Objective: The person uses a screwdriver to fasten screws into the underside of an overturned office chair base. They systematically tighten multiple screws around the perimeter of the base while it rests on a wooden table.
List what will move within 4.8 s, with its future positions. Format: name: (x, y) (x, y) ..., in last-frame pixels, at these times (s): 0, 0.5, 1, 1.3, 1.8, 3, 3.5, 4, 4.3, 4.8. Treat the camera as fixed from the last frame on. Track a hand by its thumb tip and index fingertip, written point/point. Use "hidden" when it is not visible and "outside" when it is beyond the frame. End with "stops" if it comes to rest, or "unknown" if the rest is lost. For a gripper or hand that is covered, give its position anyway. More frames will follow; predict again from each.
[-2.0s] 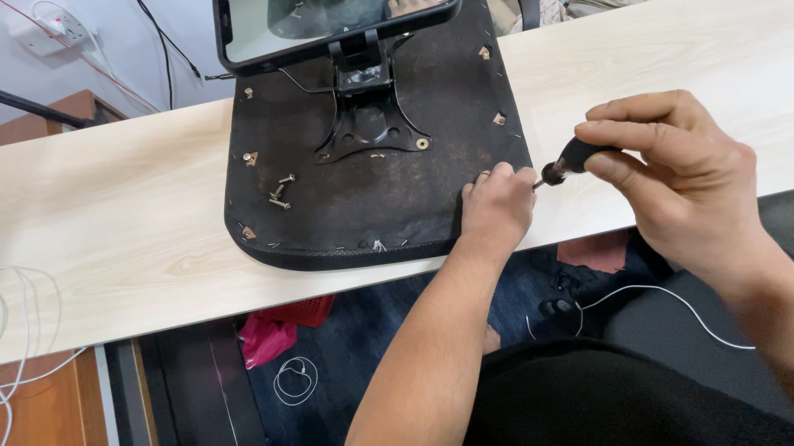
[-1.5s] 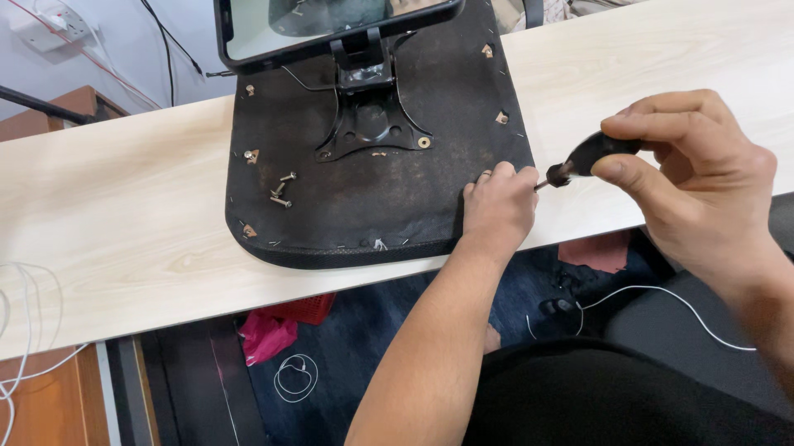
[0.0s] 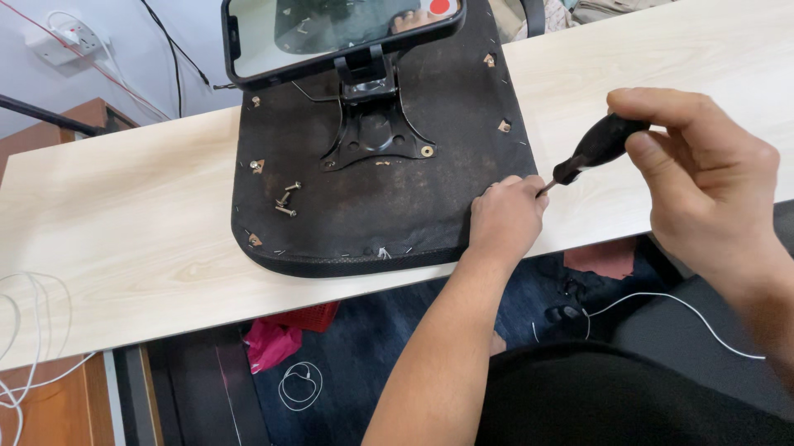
black-handled screwdriver: (588, 152) (588, 149) (598, 145) (590, 152) (604, 139) (589, 147) (586, 147) (586, 155) stops
left hand: (545, 196)/(540, 193) (541, 197)/(541, 194) (541, 103)/(513, 16) (505, 54)/outside (605, 165)/(585, 123) (584, 176)/(567, 158) stops
right hand: (628, 143)/(620, 108) (630, 137)/(629, 99) (621, 133)/(630, 101) (621, 135)/(627, 105) (623, 134)/(634, 101) (620, 148)/(620, 111) (609, 151)/(618, 109) (607, 156)/(607, 124) (624, 157)/(621, 116) (612, 162)/(612, 118)

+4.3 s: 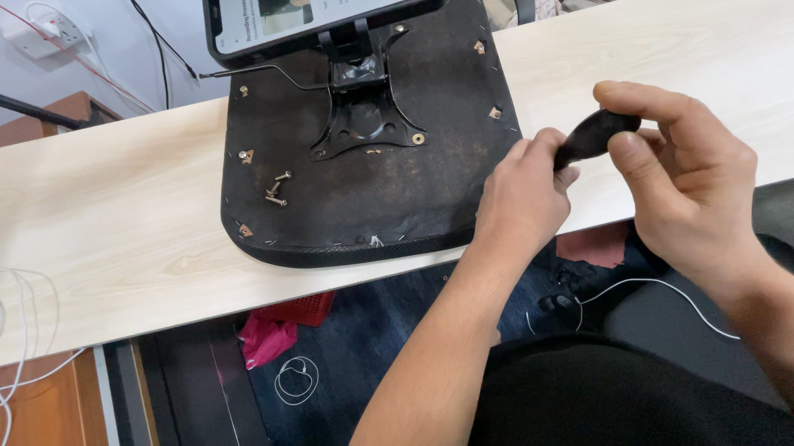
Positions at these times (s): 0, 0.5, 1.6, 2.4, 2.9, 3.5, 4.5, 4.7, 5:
right hand: (614, 144)/(610, 104) (602, 149)/(602, 105) (596, 146)/(595, 113) (615, 137)/(604, 102) (625, 130)/(619, 95) (632, 129)/(618, 102) (617, 126)/(610, 93) (609, 132)/(608, 103) (609, 136)/(606, 95)

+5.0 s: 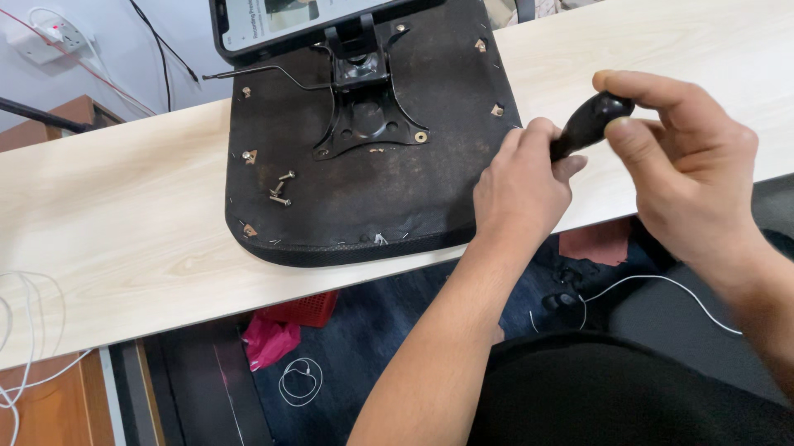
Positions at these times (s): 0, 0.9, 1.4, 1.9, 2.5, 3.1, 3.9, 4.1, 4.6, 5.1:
left hand: (581, 160)/(556, 145) (581, 156)/(564, 135) (587, 161)/(574, 132) (588, 157)/(575, 132) (589, 153)/(574, 136) (586, 156)/(570, 142) (584, 161)/(565, 139) (576, 157)/(569, 133) stops
right hand: (612, 129)/(609, 88) (614, 123)/(616, 86) (620, 116)/(625, 78) (627, 114)/(626, 75) (630, 108)/(632, 69) (627, 117)/(619, 82) (612, 120)/(608, 97) (626, 114)/(611, 91) (617, 124)/(606, 98) (616, 131)/(614, 96)

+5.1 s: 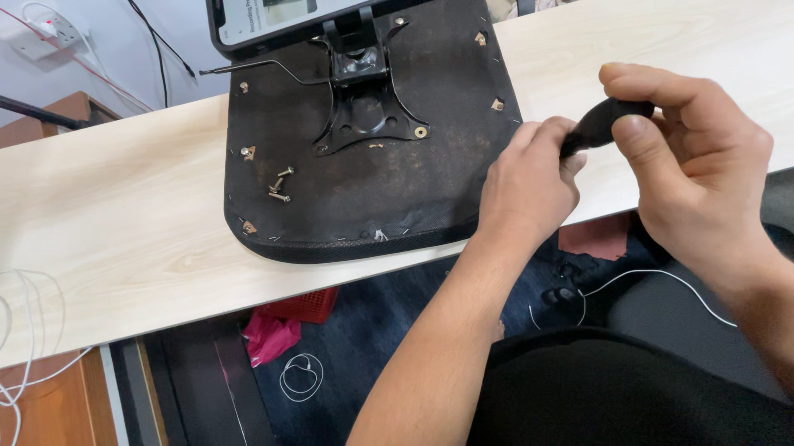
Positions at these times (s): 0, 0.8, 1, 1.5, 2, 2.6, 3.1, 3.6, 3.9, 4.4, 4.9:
black-handled screwdriver: (589, 131) (582, 137) (585, 133) (582, 133) (585, 131) (587, 118) (587, 115) (583, 121) (588, 123) (594, 125) (598, 119)
left hand: (585, 152)/(572, 130) (590, 160)/(561, 143) (583, 155)/(574, 127) (589, 154)/(564, 134) (583, 152)/(568, 130) (577, 148)/(565, 123) (574, 152)/(564, 126) (580, 158)/(555, 140) (588, 151)/(579, 122) (592, 153)/(586, 123) (601, 147)/(594, 114)
right hand: (620, 125)/(618, 89) (600, 127)/(604, 97) (607, 120)/(603, 97) (608, 119)/(604, 87) (613, 117)/(611, 88) (610, 106)/(615, 68) (614, 111)/(615, 61) (615, 119)/(611, 71) (608, 123)/(610, 80) (615, 128)/(614, 81) (621, 117)/(622, 71)

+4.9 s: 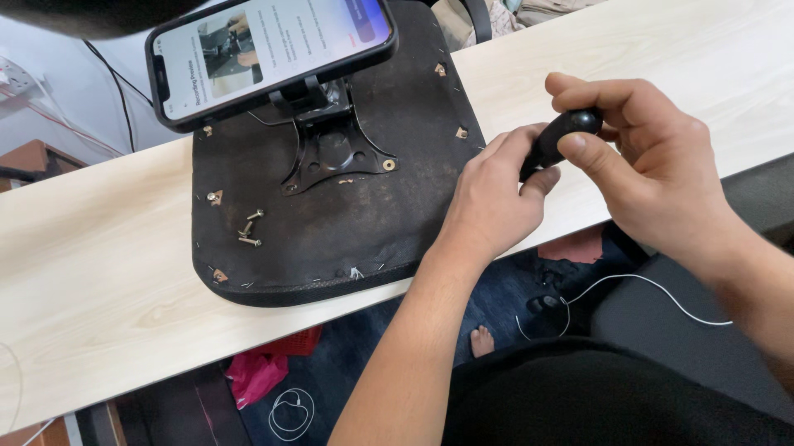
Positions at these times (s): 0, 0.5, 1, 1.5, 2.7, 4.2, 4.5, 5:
left hand: (557, 168)/(547, 137) (552, 173)/(541, 146) (545, 177)/(531, 151) (550, 180)/(528, 156) (543, 174)/(532, 145) (551, 169)/(527, 150) stops
right hand: (568, 144)/(564, 101) (561, 153)/(556, 113) (562, 149)/(548, 119) (553, 148)/(546, 114) (565, 147)/(549, 112) (547, 139)/(546, 98) (559, 140)/(551, 96) (560, 142)/(553, 96)

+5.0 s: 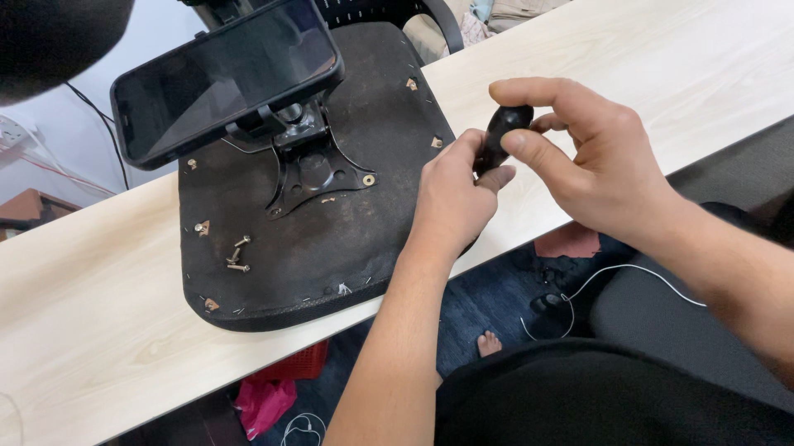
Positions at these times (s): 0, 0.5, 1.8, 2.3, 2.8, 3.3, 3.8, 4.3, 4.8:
black-handled screwdriver: (498, 139) (496, 143) (497, 153) (493, 151) (501, 142) (506, 134) (502, 131) (495, 143) (484, 150)
left hand: (515, 167)/(493, 152) (512, 170)/(499, 156) (516, 186)/(481, 171) (514, 182)/(486, 170) (505, 176)/(495, 156) (512, 172)/(497, 157) (511, 169)/(489, 149) (509, 175)/(486, 159) (497, 178)/(481, 160)
right hand: (515, 142)/(502, 101) (513, 144)/(501, 103) (505, 155)/(501, 125) (504, 163)/(498, 116) (523, 128)/(506, 96) (524, 114)/(517, 86) (526, 111)/(514, 85) (509, 132)/(494, 106) (489, 138)/(474, 117)

